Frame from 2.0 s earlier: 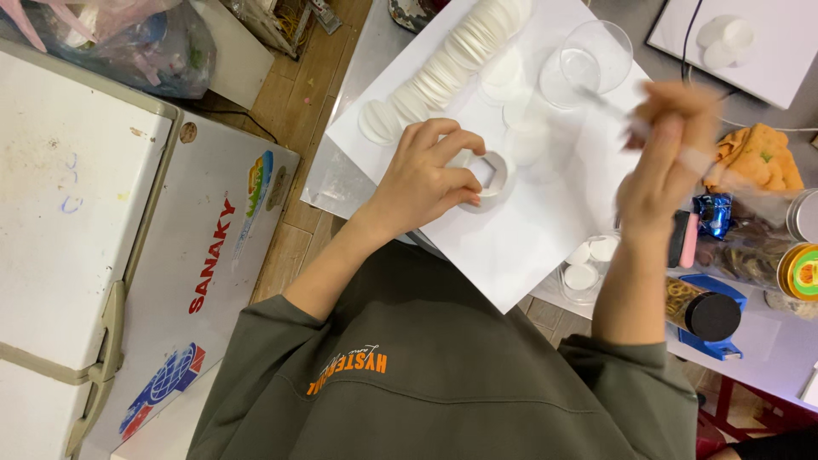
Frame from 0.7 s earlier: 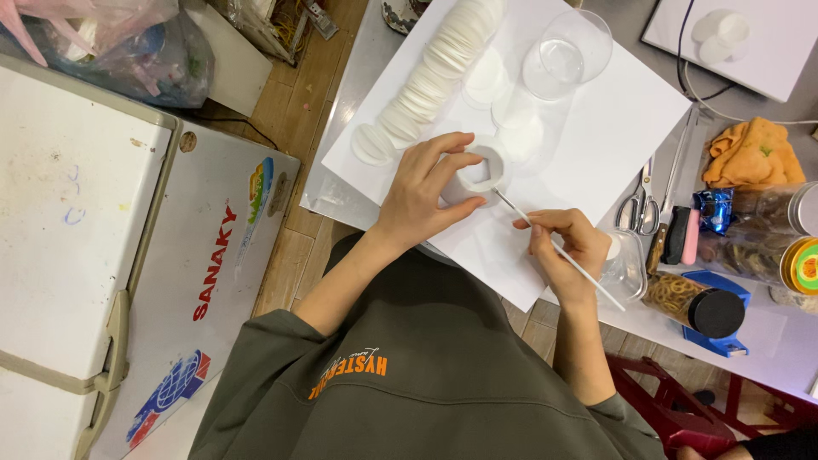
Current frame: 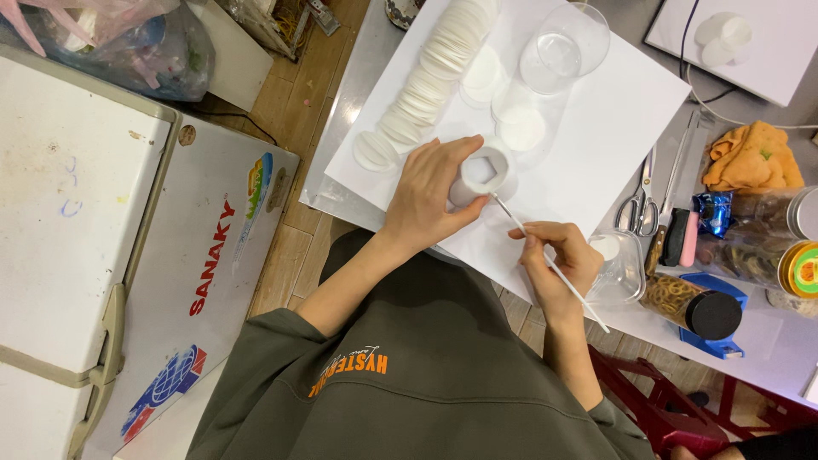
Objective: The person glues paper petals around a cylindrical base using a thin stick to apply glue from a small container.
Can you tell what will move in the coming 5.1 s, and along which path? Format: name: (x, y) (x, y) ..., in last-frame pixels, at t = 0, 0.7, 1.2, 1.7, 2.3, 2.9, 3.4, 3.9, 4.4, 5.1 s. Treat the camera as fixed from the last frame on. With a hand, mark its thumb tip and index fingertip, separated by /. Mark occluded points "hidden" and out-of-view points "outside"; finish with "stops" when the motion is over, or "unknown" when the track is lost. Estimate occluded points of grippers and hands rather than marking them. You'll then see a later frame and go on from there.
thin white glue brush: (551, 263) (593, 233) (586, 240) (613, 208) (548, 200) (534, 209) (529, 208) (531, 199) (528, 198) (514, 193)
white cylindrical paper flower base: (479, 175) (450, 178) (450, 178) (450, 178) (450, 178) (450, 178) (450, 178) (450, 178) (450, 178) (457, 174)
round white paper petal: hidden hidden (535, 137) (533, 186) (465, 219) (462, 220) (457, 215) (459, 212) (457, 212) (464, 204)
left hand: (482, 199)/(478, 141) (515, 163)/(525, 149) (513, 152)/(510, 141) (529, 213)/(539, 209) (451, 196)/(437, 177) (449, 216)/(438, 211) (448, 208)/(446, 190) (444, 199)/(439, 192) (442, 199)/(435, 194) (461, 197)/(448, 194)
right hand: (524, 232)/(525, 228) (599, 219)/(588, 196) (594, 225)/(569, 204) (568, 183)/(595, 201) (487, 213)/(530, 205) (478, 217)/(519, 210) (479, 212)/(516, 211) (477, 202)/(517, 202) (474, 203)/(512, 201) (474, 204)/(497, 210)

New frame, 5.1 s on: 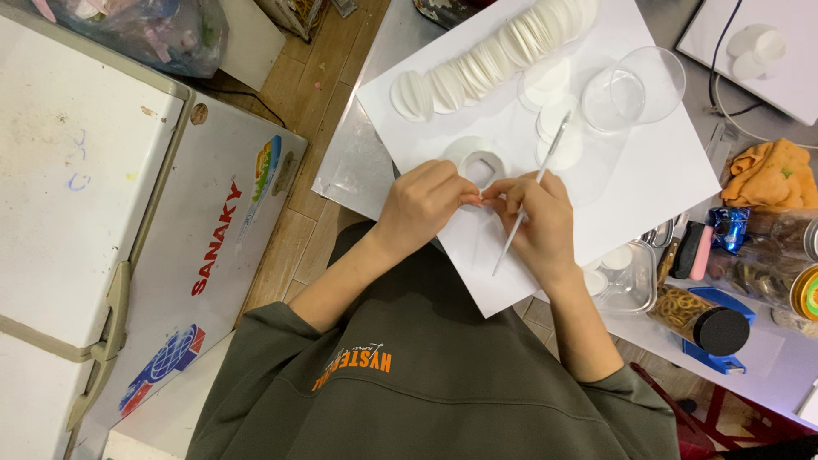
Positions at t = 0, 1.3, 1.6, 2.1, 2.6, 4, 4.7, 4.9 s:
thin white glue brush: (532, 193) (572, 232) (576, 236) (554, 241) (573, 216) (570, 181) (569, 172) (568, 171)
white cylindrical paper flower base: (477, 170) (485, 157) (483, 159) (481, 153) (477, 163) (480, 156) stops
round white paper petal: hidden (517, 238) (517, 238) (517, 238) (516, 239) (486, 199) stops
left hand: (477, 194)/(465, 190) (463, 184)/(478, 157) (464, 184)/(475, 157) (478, 186)/(475, 161) (478, 193)/(468, 179) (472, 197)/(463, 202) stops
right hand: (490, 202)/(514, 209) (557, 214)/(547, 205) (557, 219)/(550, 209) (538, 226)/(531, 216) (510, 254)/(546, 229) (505, 188)/(543, 196) (503, 176)/(540, 184) (502, 175)/(538, 185)

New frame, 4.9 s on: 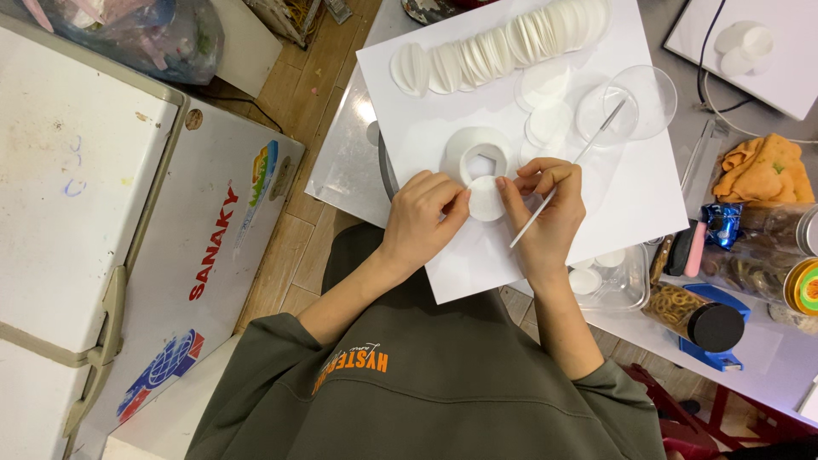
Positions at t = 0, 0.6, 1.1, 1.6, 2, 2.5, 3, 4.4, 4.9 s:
thin white glue brush: (567, 174) (563, 172) (539, 166) (663, 148) (692, 120) (588, 240) (578, 245) (555, 211) (542, 286)
left hand: (469, 195)/(459, 202) (470, 197)/(455, 204) (485, 191)/(475, 184) (483, 193)/(473, 192) (487, 200)/(476, 188) (484, 201)/(475, 193) (492, 207)/(478, 173) (481, 209)/(486, 168) (486, 187)/(500, 138)
right hand: (502, 179)/(538, 188) (499, 180)/(532, 186) (504, 191)/(524, 200) (689, 164)/(628, 119) (697, 88)/(647, 118) (574, 216)/(554, 220) (576, 221)/(553, 217) (517, 219)/(538, 195) (511, 279)/(521, 274)

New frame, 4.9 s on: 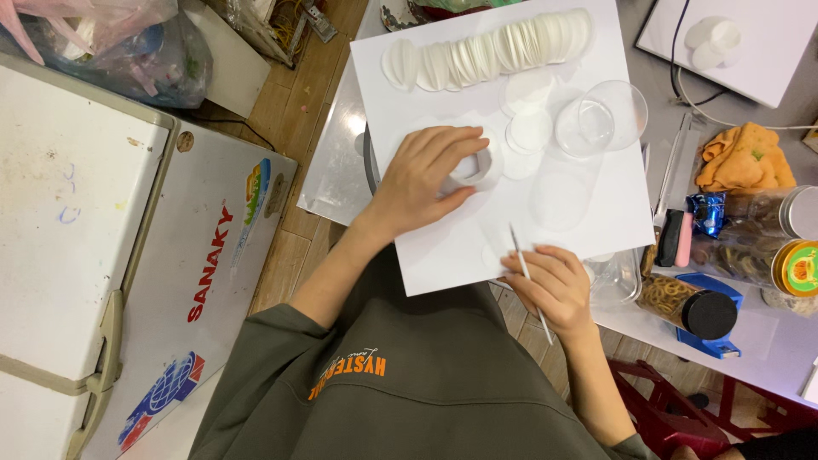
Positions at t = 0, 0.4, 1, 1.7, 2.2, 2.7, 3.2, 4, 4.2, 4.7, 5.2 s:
thin white glue brush: (532, 284) (565, 249) (525, 195) (539, 238) (527, 220) (519, 212) (519, 209) (520, 200) (526, 200) stops
round white paper petal: (504, 245) (510, 228) (457, 206) (470, 232) (463, 216) (458, 206) (459, 208) (461, 208) (466, 204) (470, 203) (476, 207)
left hand: (471, 189)/(482, 141) (440, 185)/(444, 161) (442, 194)/(426, 175) (435, 219)/(423, 198) (447, 209)/(427, 172) (443, 197)/(422, 169) (445, 203)/(424, 175) (459, 200)/(451, 187) (462, 207)/(453, 196) (463, 206)/(459, 181) (468, 212)/(463, 196)
right hand: (502, 278)/(511, 273) (529, 240)/(544, 239) (474, 194)/(508, 187) (489, 228)/(528, 229) (484, 201)/(515, 213) (477, 191)/(507, 207) (478, 192)/(508, 205) (472, 191)/(506, 201) (478, 196)/(512, 197) (486, 204)/(519, 205) (492, 194)/(517, 202)

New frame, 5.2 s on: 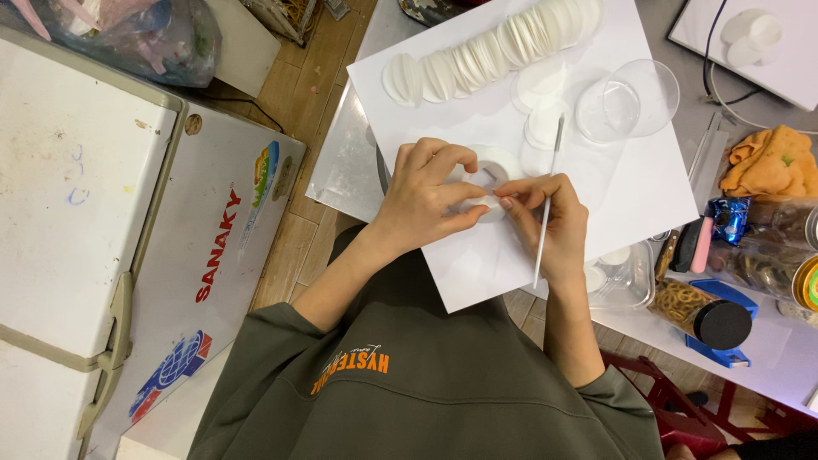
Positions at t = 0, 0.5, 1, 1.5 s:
thin white glue brush: (548, 201) (549, 201) (552, 203) (743, 154)
left hand: (481, 214)/(477, 197) (493, 212)/(490, 186) (494, 206)/(487, 203) (494, 222)/(491, 186)
right hand: (506, 195)/(533, 205) (505, 199)/(534, 205) (514, 193)/(540, 202) (737, 126)/(706, 120)

